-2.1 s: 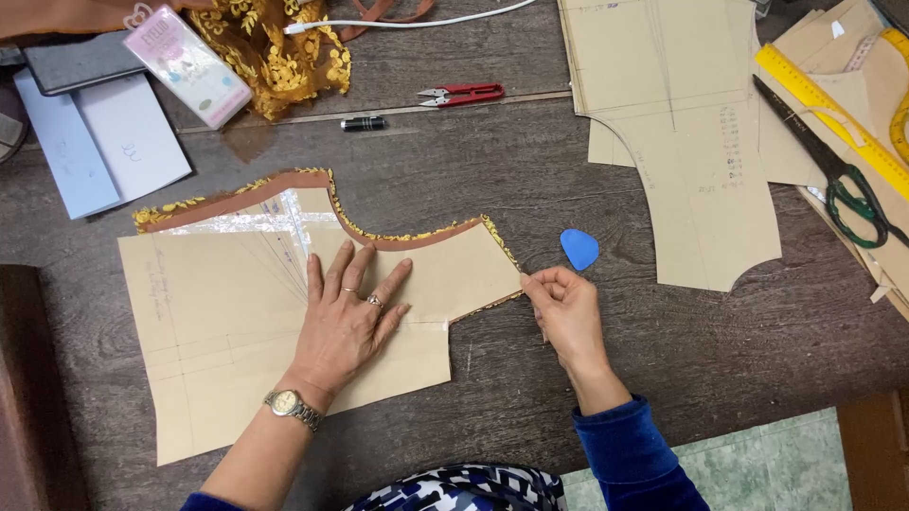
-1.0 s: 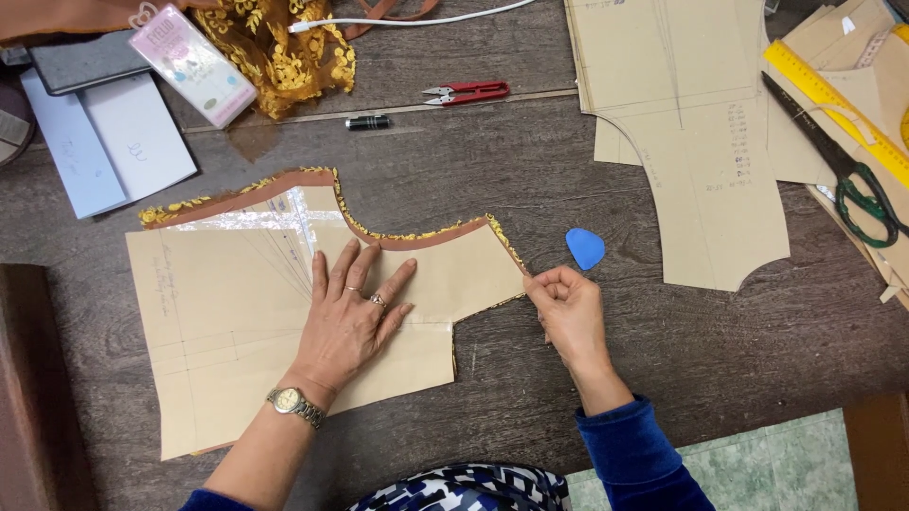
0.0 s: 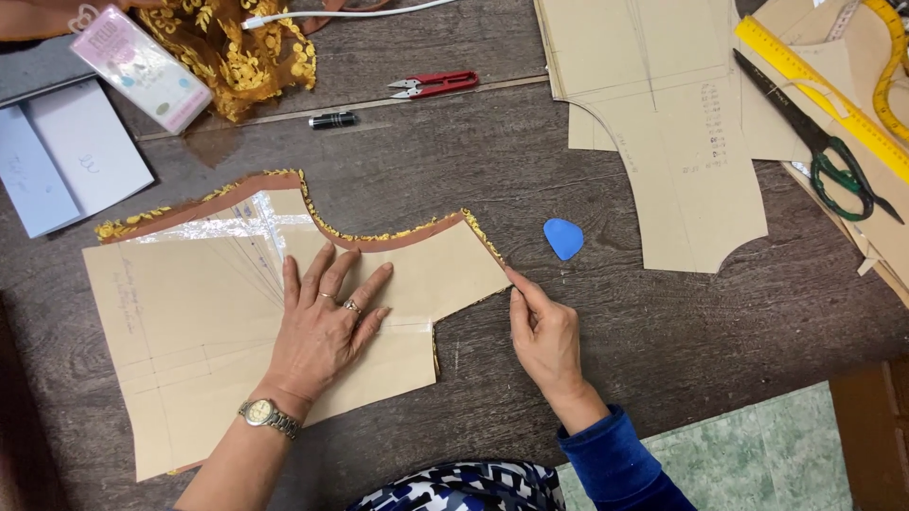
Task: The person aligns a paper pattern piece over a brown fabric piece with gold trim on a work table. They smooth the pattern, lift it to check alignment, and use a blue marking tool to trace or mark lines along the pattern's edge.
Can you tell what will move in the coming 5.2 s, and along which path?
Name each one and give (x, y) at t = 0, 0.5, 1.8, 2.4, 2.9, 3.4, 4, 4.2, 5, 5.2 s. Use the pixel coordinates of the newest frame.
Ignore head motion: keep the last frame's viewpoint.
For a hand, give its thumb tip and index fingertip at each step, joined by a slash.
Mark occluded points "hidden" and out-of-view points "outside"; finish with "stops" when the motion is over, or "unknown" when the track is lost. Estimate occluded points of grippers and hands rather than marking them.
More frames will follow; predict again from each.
blue tailor's chalk: (564, 238) (564, 238) (564, 238) (564, 238) (564, 238) (563, 234) (554, 232) (467, 226) (359, 242) (368, 242)
left hand: (387, 310)/(392, 267) (386, 310)/(392, 268) (385, 309)/(391, 269) (413, 318)/(412, 269) (424, 324)/(438, 275) stops
right hand: (522, 297)/(509, 275) (526, 298)/(515, 270) (508, 312)/(494, 281) (510, 311)/(494, 283) (513, 306)/(496, 284) (570, 243)/(600, 217) (554, 241)/(578, 221) (470, 233)/(475, 209) (372, 243)/(367, 236) (381, 241)/(377, 236)

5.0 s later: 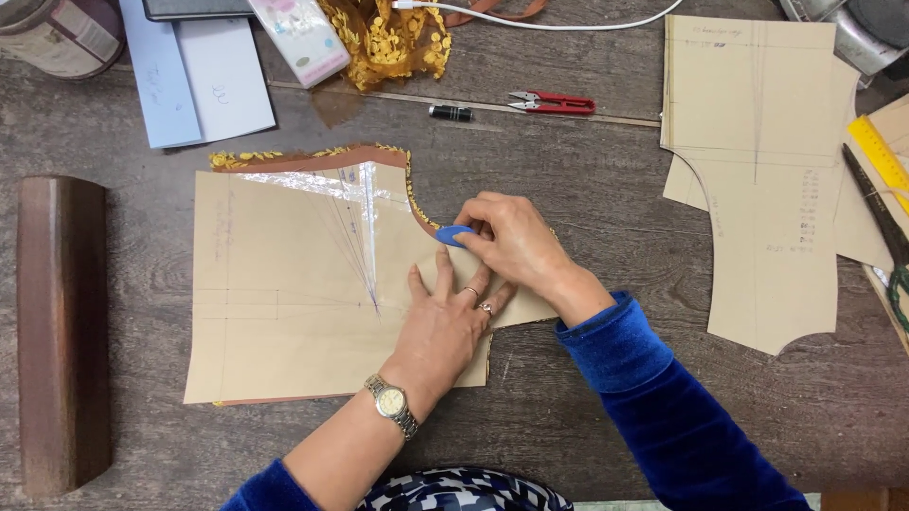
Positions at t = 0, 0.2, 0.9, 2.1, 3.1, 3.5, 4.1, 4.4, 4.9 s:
blue tailor's chalk: (454, 236) (462, 237) (483, 242) (515, 242) (537, 238) (580, 232) (629, 265) stops
left hand: (483, 326)/(510, 286) (484, 328)/(511, 285) (486, 330)/(514, 285) (494, 312)/(528, 286) (500, 311)/(550, 285) (491, 309)/(545, 284) (404, 336)/(396, 273) (189, 349)/(155, 338) (216, 333)/(191, 318)
right hand: (462, 239)/(459, 232) (470, 239)/(467, 233) (489, 242)/(485, 239) (523, 242)/(520, 238) (546, 237)/(545, 236) (592, 234)/(593, 228) (638, 270)/(643, 263) (650, 260)/(656, 254) (649, 262)/(654, 257)

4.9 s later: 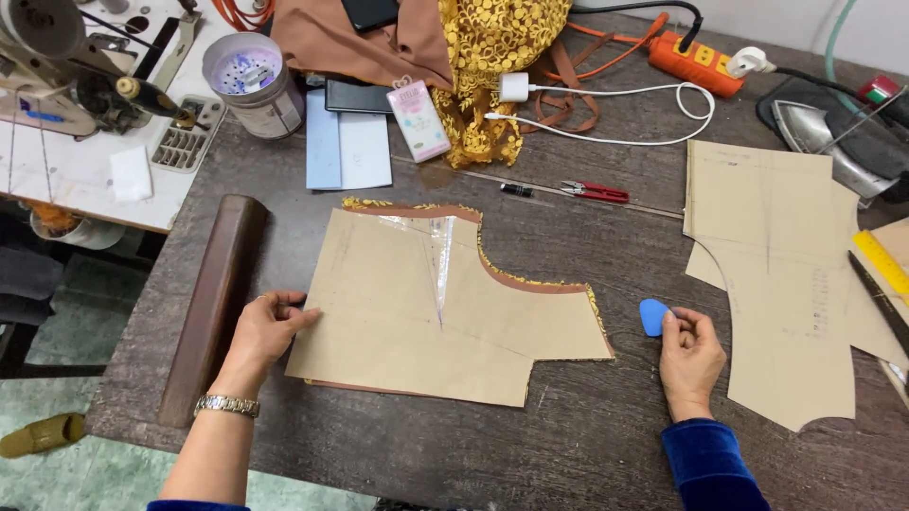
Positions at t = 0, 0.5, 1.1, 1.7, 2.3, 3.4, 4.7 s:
beige paper bodice pattern with taped dart: (426, 308) (397, 280) (284, 192) (410, 302) (412, 311) (413, 311) (408, 305)
left hand: (322, 314)/(303, 304) (258, 295)/(255, 296) (239, 324)/(238, 319) (288, 329)/(288, 328) (293, 313)/(298, 316) (302, 319)/(301, 318) (283, 310)/(279, 317)
right hand: (671, 318)/(676, 315) (673, 317)/(675, 315) (673, 317)/(676, 315) (670, 315)/(675, 315) (662, 307)/(665, 311) (654, 314)/(664, 308) (653, 313)/(660, 308)

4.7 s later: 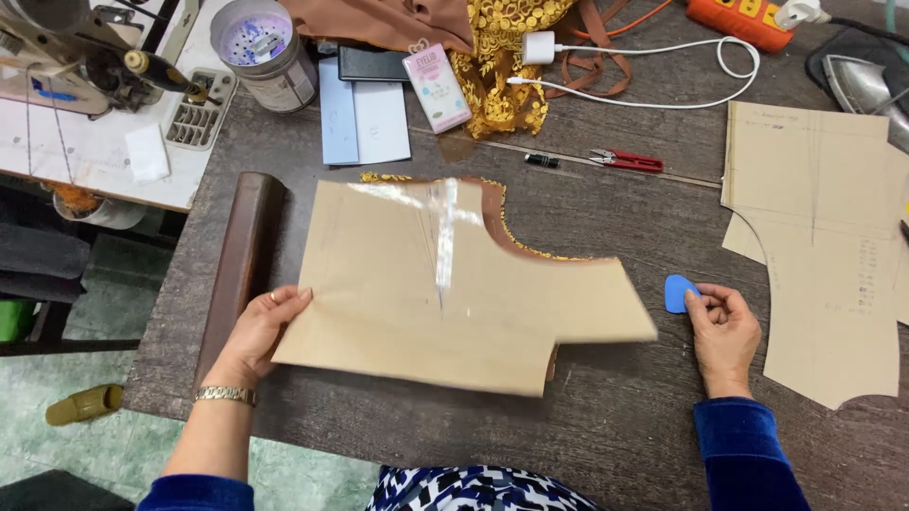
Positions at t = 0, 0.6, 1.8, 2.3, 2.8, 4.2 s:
beige paper bodice pattern with taped dart: (433, 288) (446, 231) (489, 295) (498, 294) (509, 281) (489, 276)
left hand: (308, 295)/(305, 302) (351, 265)/(349, 261) (377, 310)/(379, 305) (361, 303)/(370, 285) (346, 259)/(340, 249) (387, 356)/(381, 317)
right hand: (691, 294)/(698, 290) (687, 294)/(696, 289) (588, 346)/(582, 336) (586, 345)/(584, 324) (696, 284)/(676, 253) (592, 342)/(582, 308)

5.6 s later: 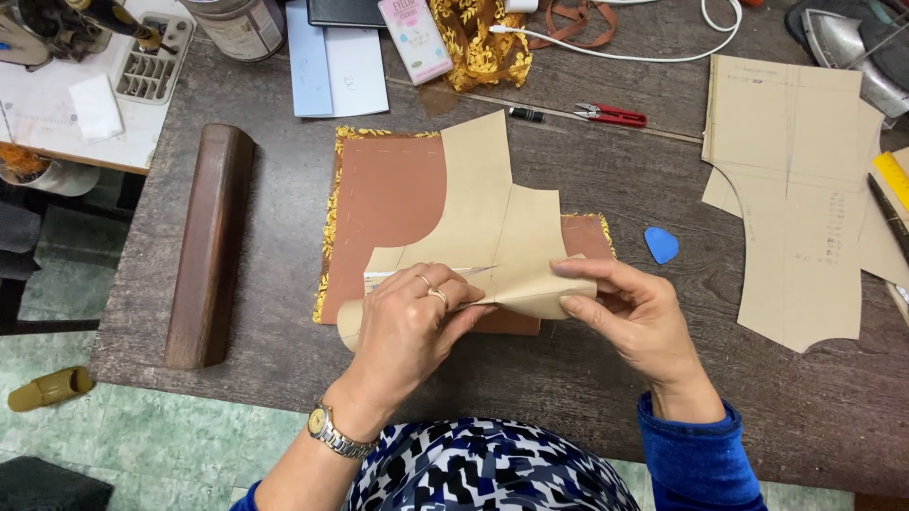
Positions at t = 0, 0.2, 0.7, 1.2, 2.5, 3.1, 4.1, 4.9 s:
left hand: (483, 308)/(477, 300) (480, 304)/(473, 302) (479, 307)/(477, 308) (478, 305)/(470, 308) (497, 307)/(494, 303) (515, 304)/(515, 299) stops
right hand: (566, 304)/(561, 266) (572, 310)/(578, 256) (560, 313)/(553, 274) (560, 311)/(557, 275) (555, 297)/(552, 281) (543, 301)/(539, 288) (547, 309)/(546, 285) (551, 300)/(548, 281)

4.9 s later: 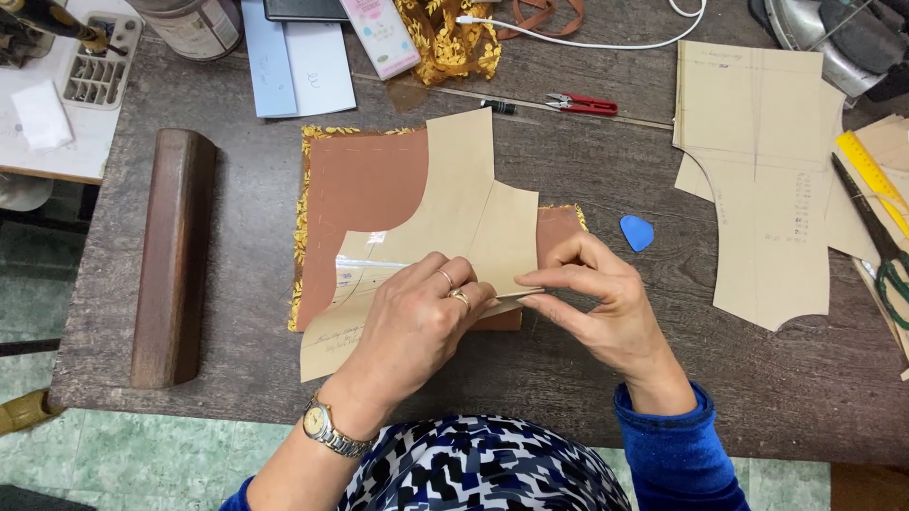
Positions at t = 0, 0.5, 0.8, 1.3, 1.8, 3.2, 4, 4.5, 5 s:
beige paper bodice pattern with taped dart: (452, 238) (450, 237) (456, 238) (464, 235) (499, 224) (781, 295) (746, 297) (744, 308) (720, 313)
left hand: (493, 298)/(483, 299) (496, 298)/(486, 301) (474, 299)/(470, 291) (470, 305)/(465, 276) (454, 300)/(429, 214) (730, 360)/(740, 348) (730, 357)/(738, 345) (692, 375)/(696, 350) (679, 376)/(679, 369)
right hand: (526, 296)/(521, 277) (515, 296)/(509, 290) (536, 284)/(531, 278) (543, 278)/(541, 274) (591, 270)/(585, 259) (858, 364)/(860, 358) (807, 358)/(803, 356) (809, 361)/(802, 359) (789, 371)/(783, 370)

